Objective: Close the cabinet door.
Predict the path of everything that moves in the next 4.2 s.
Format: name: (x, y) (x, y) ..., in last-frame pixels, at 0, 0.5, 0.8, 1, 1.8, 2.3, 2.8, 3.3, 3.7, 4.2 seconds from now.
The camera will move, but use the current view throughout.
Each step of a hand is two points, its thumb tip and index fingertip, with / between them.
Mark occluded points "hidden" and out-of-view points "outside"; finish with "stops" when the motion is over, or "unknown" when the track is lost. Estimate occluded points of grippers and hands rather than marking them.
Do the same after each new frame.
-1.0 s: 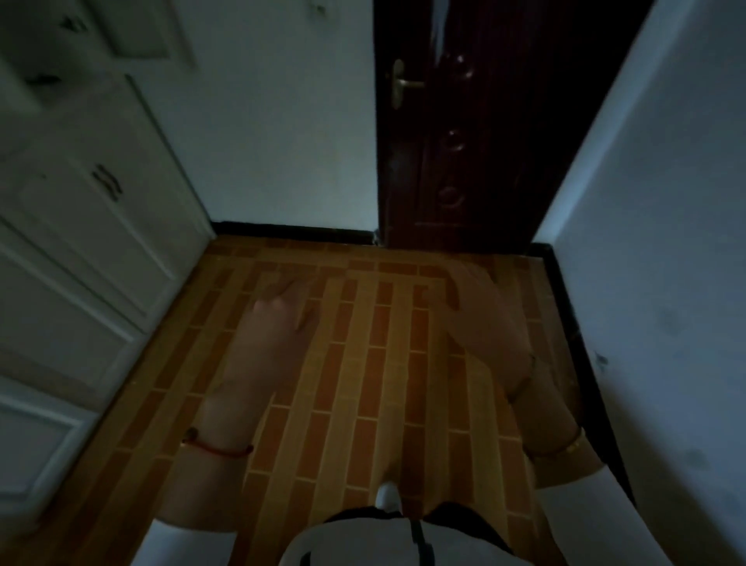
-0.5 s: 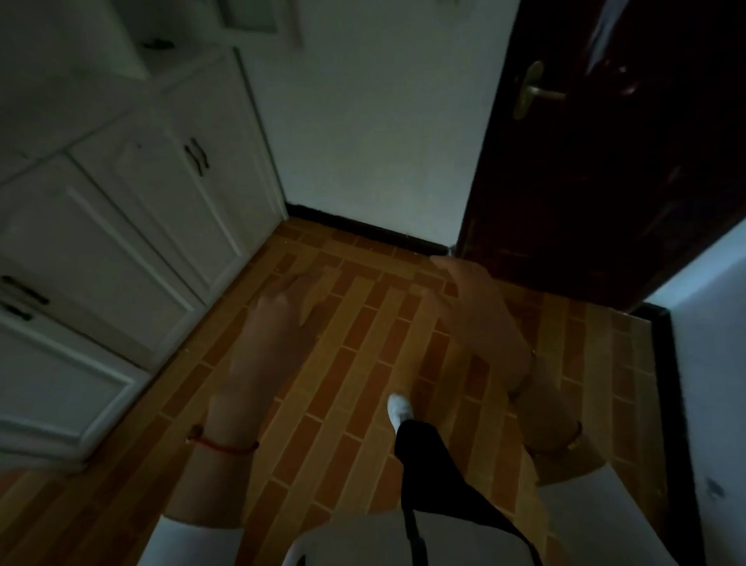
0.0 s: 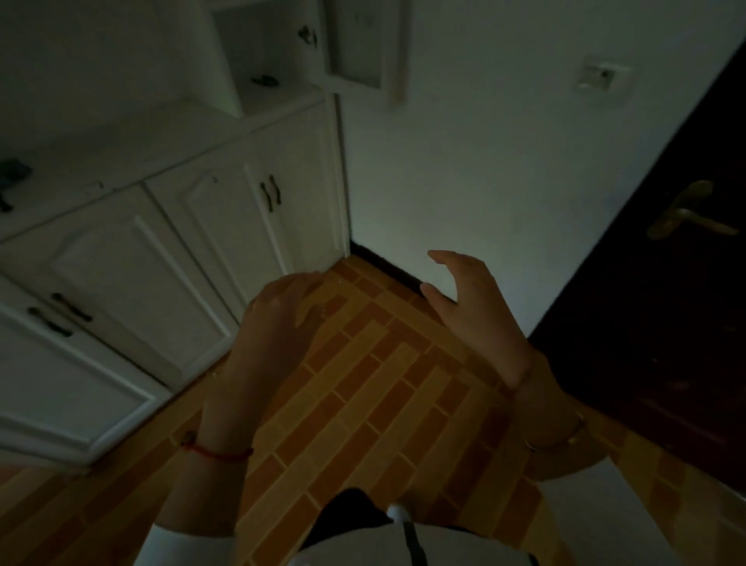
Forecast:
white glass-paneled cabinet door: (356, 47) (356, 47) (356, 47) (356, 47) (356, 47) (356, 47) outside outside outside outside
left hand: (319, 306)/(316, 277) (301, 209)/(297, 189) (289, 140)/(284, 124) (287, 112)/(284, 97) (330, 7)/outside outside outside outside outside outside
right hand: (423, 281)/(429, 250) (370, 190)/(372, 173) (342, 129)/(343, 113) (335, 105)/(337, 91) outside outside outside outside outside outside

